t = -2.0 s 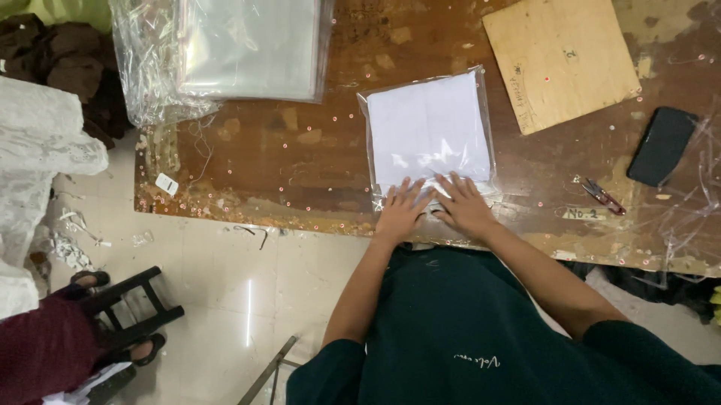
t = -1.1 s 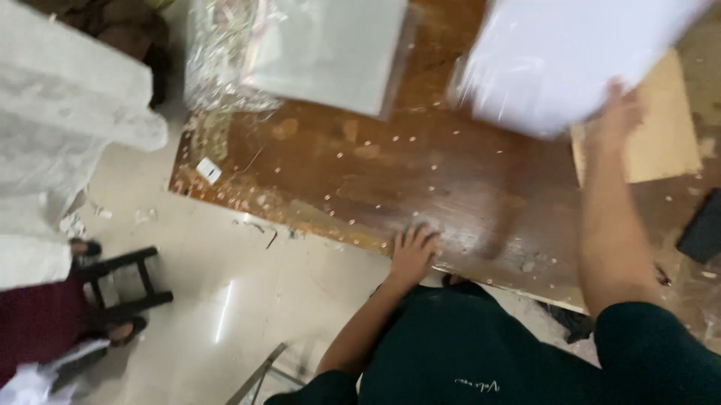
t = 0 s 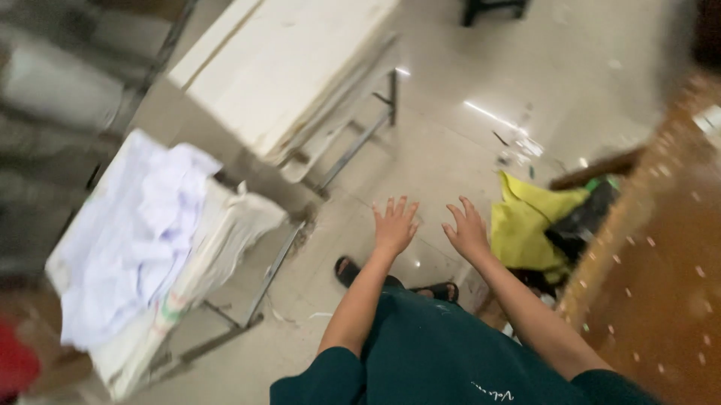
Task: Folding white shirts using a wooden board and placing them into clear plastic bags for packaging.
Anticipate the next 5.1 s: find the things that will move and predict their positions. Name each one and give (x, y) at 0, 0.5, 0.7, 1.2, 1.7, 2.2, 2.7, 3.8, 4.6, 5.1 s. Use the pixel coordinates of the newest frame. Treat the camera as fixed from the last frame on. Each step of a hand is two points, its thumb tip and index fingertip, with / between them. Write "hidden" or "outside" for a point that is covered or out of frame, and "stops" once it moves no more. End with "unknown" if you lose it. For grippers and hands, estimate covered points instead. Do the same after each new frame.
pile of white shirts: (133, 236) (133, 236) (133, 236) (133, 236) (133, 236) (133, 236) (123, 228) (136, 262) (133, 274) (132, 273)
white short-sleeved shirt: (135, 236) (135, 236) (135, 236) (135, 236) (135, 236) (135, 236) (130, 229) (153, 258) (158, 269) (162, 267)
left hand: (415, 223)/(415, 204) (186, 283)/(174, 273) (137, 319)/(120, 314) (130, 302)/(118, 296) (127, 306)/(104, 292) (121, 308)/(108, 287) (105, 297)/(105, 292) (136, 349)/(132, 339) (147, 352)/(126, 337) (157, 353)/(137, 335)
right hand: (444, 224)/(448, 206) (229, 256)/(218, 243) (184, 268)/(167, 260) (171, 247)/(156, 239) (174, 234)/(139, 232) (147, 230)/(127, 233) (143, 225)/(138, 227) (174, 258)/(170, 257) (192, 262)/(179, 261) (206, 262)/(189, 258)

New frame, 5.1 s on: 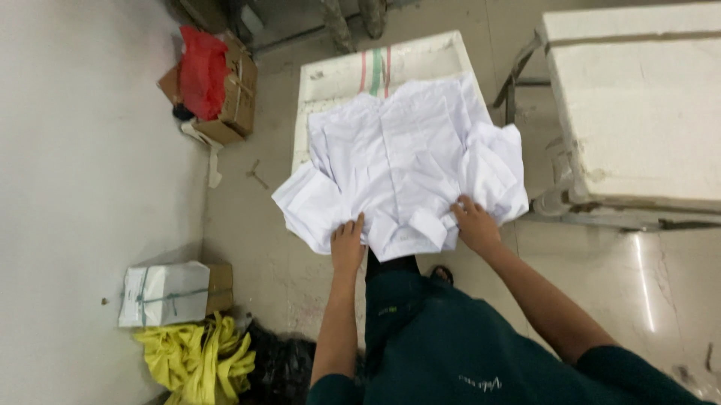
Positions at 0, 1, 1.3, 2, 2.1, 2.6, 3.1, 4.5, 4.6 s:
left hand: (359, 245)/(362, 220) (391, 223)/(385, 205) (364, 254)/(366, 230) (362, 238)/(365, 226) (361, 241)/(363, 231) (370, 244)/(367, 239) (359, 238)/(358, 232) (347, 229)/(355, 212) (356, 246)/(365, 230)
right hand: (464, 230)/(456, 214) (429, 223)/(425, 203) (454, 231)/(436, 215) (453, 222)/(439, 201) (455, 219)/(441, 199) (455, 208)/(446, 192) (450, 202)/(446, 189) (465, 207)/(457, 190) (463, 227)/(451, 209)

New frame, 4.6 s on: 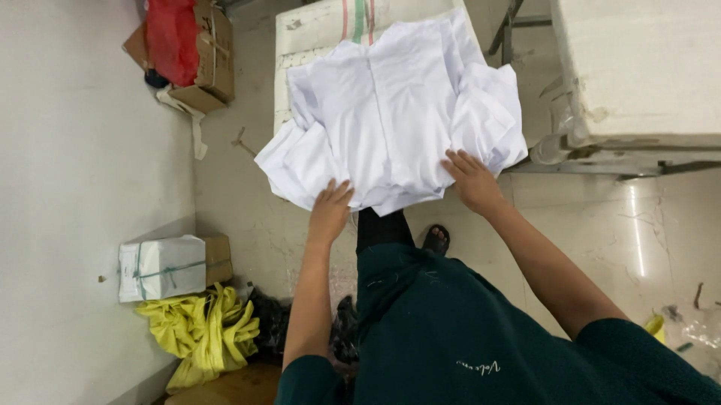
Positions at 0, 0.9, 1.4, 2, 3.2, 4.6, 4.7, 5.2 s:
white short-sleeved shirt: (383, 116) (380, 123) (441, 142) (648, 390) outside outside outside outside
left hand: (345, 208)/(353, 190) (356, 208)/(363, 193) (413, 203)/(425, 194) (658, 331)/(677, 336) outside outside outside outside
right hand: (456, 181)/(444, 163) (449, 187)/(440, 169) (500, 233)/(492, 214) outside outside outside outside outside

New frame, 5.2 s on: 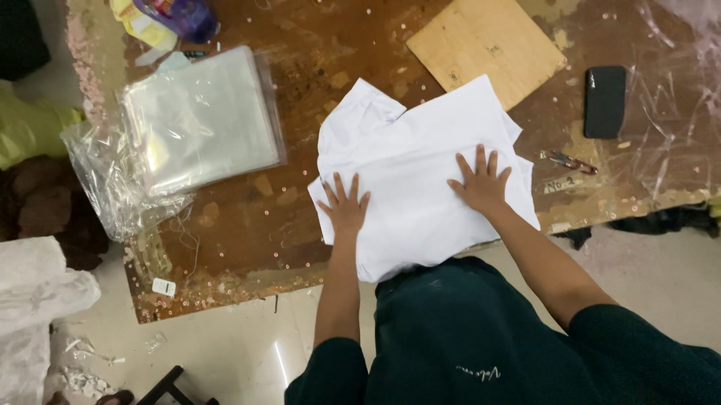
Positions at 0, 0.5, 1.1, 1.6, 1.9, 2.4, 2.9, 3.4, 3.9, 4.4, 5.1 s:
white short-sleeved shirt: (419, 180) (422, 167) (425, 166) (425, 166) (425, 166) (425, 166) (425, 166) (425, 166) (426, 167) (430, 154) (430, 144)
wooden folding board: (486, 47) (486, 47) (478, 32) outside (389, 161) (357, 185) (355, 186) (348, 174) stops
left hand: (367, 192)/(356, 176) (368, 179)/(356, 159) (374, 224)/(360, 207) (372, 227)/(358, 209) (310, 232)/(310, 220) (312, 224)/(303, 213) (313, 227)/(305, 216) (327, 267)/(329, 269) (383, 271)/(379, 266) (357, 215)/(360, 196) (397, 217)/(393, 196)
right hand: (452, 178)/(460, 155) (480, 137)/(491, 117) (529, 51)/(563, 47) outside (449, 91)/(449, 93) (389, 184)/(385, 169) (415, 220)/(414, 200) (469, 220)/(469, 201) (523, 211)/(532, 214) (512, 192)/(528, 179) (511, 186)/(522, 170)

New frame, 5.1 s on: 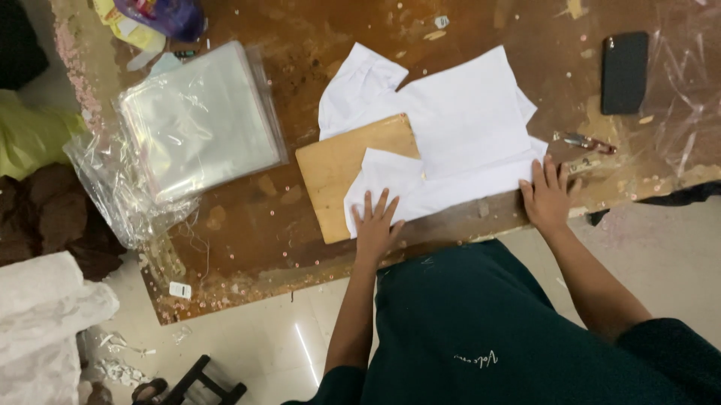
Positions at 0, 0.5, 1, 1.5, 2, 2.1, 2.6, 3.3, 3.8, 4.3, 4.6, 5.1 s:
white short-sleeved shirt: (434, 141) (427, 129) (427, 134) (433, 155) (436, 156) (432, 159) (423, 157) (361, 183) (379, 192) (395, 178) stops
wooden folding board: (358, 174) (358, 174) (358, 174) (358, 174) (358, 174) (358, 174) (358, 174) (338, 189) (356, 179) (411, 196) (412, 196) (414, 203)
left hand: (403, 218)/(398, 196) (353, 84)/(329, 63) (353, 121)/(351, 109) (383, 165)/(377, 152) (405, 157)/(391, 141) (473, 178)/(461, 150) (512, 174)/(520, 157) (342, 241)/(342, 242) (334, 229)/(328, 233) (377, 251)/(375, 242) (372, 232)/(367, 228) (370, 227)/(368, 222)
right hand: (522, 179)/(534, 161) (467, 63)/(469, 43) (478, 84)/(481, 78) (471, 122)/(476, 102) (505, 97)/(518, 75) (504, 96)/(513, 71) (494, 78)/(494, 69) (334, 145)/(324, 135) (380, 148)/(388, 132) (459, 167)/(451, 153) (452, 170)/(458, 163) (449, 166)/(455, 160)

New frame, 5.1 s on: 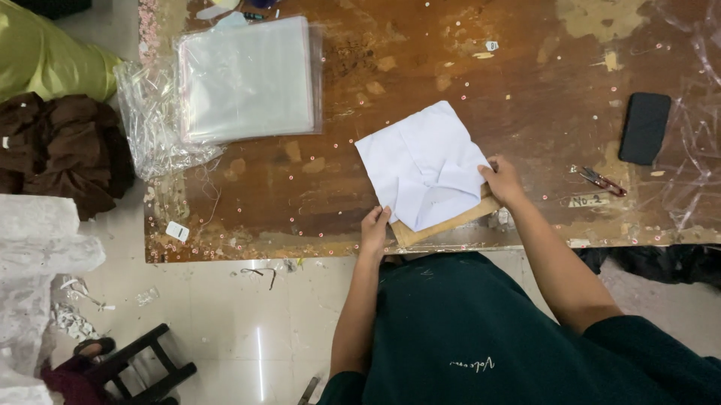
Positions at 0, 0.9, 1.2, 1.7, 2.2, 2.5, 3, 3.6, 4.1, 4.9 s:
white short-sleeved shirt: (421, 164) (429, 163) (422, 157) (420, 154) (419, 158) (419, 168) (420, 170) (428, 190) (426, 170) (422, 163)
wooden folding board: (435, 197) (436, 201) (437, 196) (435, 196) (543, 255) (551, 179) (508, 81) stops
left hand: (390, 208)/(387, 205) (397, 160)/(397, 142) (399, 151)/(395, 133) (419, 147)/(414, 129) (447, 189)/(444, 166) (450, 215)/(451, 189) (410, 207)/(376, 194) (416, 214)/(384, 201) (435, 202)/(438, 190) (301, 114)/(295, 112)
right hand: (476, 169)/(482, 167) (467, 217)/(464, 220) (474, 227)/(471, 230) (445, 219)/(446, 225) (610, 271)/(606, 279) (592, 215)/(586, 216) (459, 178)/(476, 145) (455, 193)/(463, 172) (423, 177)/(429, 175) (421, 167)/(431, 173)

